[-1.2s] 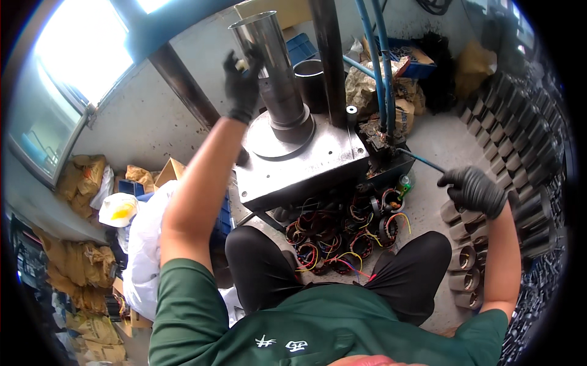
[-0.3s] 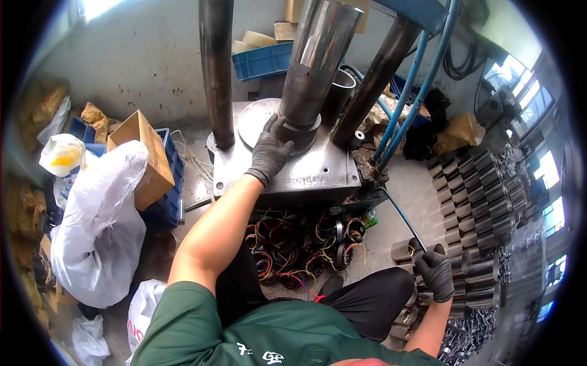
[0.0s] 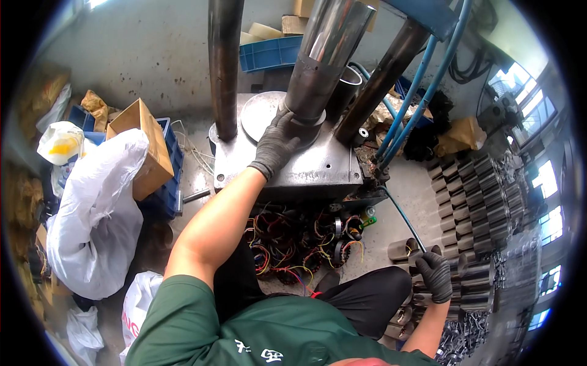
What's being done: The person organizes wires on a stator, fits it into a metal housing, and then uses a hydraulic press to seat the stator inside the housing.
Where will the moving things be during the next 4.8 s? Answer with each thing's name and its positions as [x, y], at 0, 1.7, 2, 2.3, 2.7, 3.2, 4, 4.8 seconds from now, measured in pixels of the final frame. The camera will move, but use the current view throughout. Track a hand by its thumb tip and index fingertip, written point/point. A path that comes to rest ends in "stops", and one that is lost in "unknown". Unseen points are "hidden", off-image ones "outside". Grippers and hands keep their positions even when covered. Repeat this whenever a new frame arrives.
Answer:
blue press lever with a metal knob: [405, 219] [429, 187] [419, 201] [409, 218] stops
right hand: [418, 260]/[422, 266] [473, 161]/[482, 145] [454, 204]/[454, 190] [424, 262]/[420, 257] [427, 261]/[421, 257] [427, 256]/[422, 252] [420, 264]/[420, 261] [426, 256]/[422, 247]

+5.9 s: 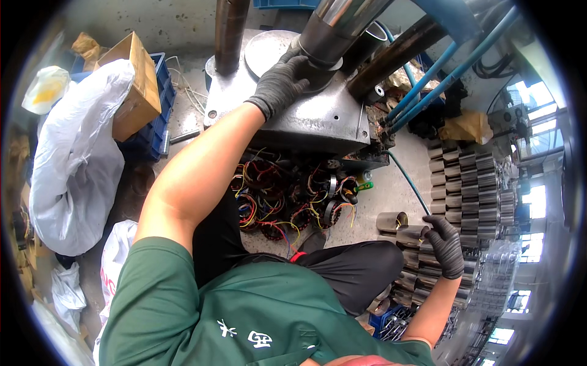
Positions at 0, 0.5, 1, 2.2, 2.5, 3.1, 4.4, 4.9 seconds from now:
blue press lever with a metal knob: [413, 186] [411, 191] [413, 190] [412, 186] [413, 185] [413, 185] [438, 148] [438, 149]
right hand: [428, 234]/[423, 226] [423, 238]/[417, 232] [425, 238]/[419, 232] [426, 235]/[420, 228] [431, 230]/[426, 222] [427, 233]/[422, 227] [488, 118]/[491, 117] [485, 120]/[488, 121]

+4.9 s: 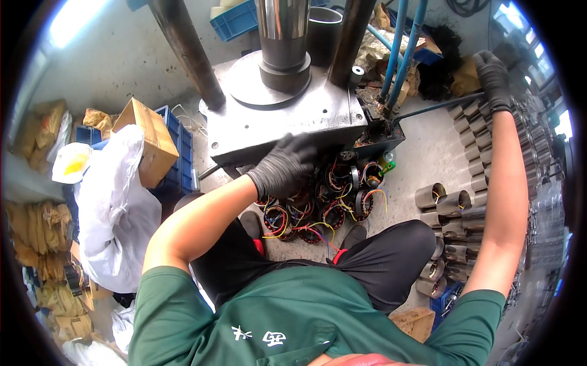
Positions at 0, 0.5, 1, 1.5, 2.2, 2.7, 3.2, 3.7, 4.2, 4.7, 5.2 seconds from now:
shiny steel cylindrical housing: [283, 18] [283, 18] [283, 18] [283, 18] [300, 23] [328, 134] [320, 132] [359, 166] [392, 211] [410, 249] [402, 251]
dark gray metal press sleeve: [283, 52] [283, 52] [283, 52] [283, 52] [276, 57] [309, 85] [304, 81] [303, 90] [297, 110] [298, 112] [292, 107]
blue press lever with a metal knob: [442, 104] [443, 107] [445, 121] [435, 147] stops
left hand: [298, 180]/[311, 162] [315, 135]/[313, 116] [340, 184]/[352, 170] [344, 143]/[341, 131] [294, 75]/[304, 67] [296, 90]/[292, 83] [320, 78]/[306, 73] [318, 76]/[302, 69] [302, 65]/[282, 56] [307, 66]/[290, 65] [301, 64]/[285, 62]
right hand: [473, 54]/[477, 54] [475, 58]/[478, 60] [486, 89]/[487, 86] [379, 60]/[375, 36] [279, 40]/[287, 37] [332, 150]/[329, 146] [323, 148]/[314, 150] [351, 180]/[334, 179] [378, 193]/[368, 190] [403, 239]/[401, 242] [384, 250]/[384, 253]

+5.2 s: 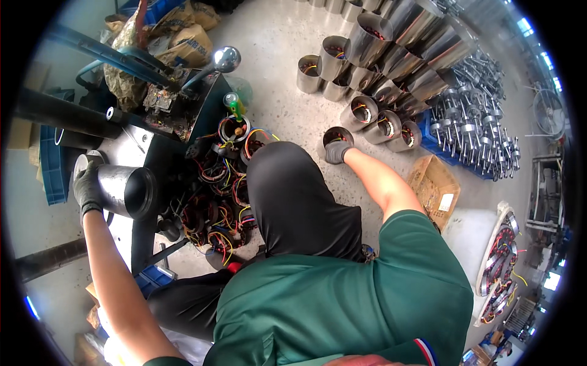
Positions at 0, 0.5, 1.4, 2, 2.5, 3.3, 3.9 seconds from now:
shiny steel cylindrical housing: [337, 143] [327, 106] hidden hidden hidden hidden [313, 114]
dark gray metal press sleeve: [122, 190] [119, 199] [116, 200] [100, 191] [63, 178] [73, 185] [73, 185]
left hand: [92, 162]/[91, 169] [93, 159]/[93, 168] [111, 193]/[107, 196] [104, 177]/[120, 159] [74, 178]/[80, 162] [71, 284]/[62, 266] [123, 349]/[102, 332]
right hand: [325, 156]/[329, 156] [330, 111]/[327, 106] [157, 198]/[156, 182] [117, 191]/[102, 181] [77, 159]/[72, 168] [81, 198]/[72, 192] [205, 230]/[194, 222]

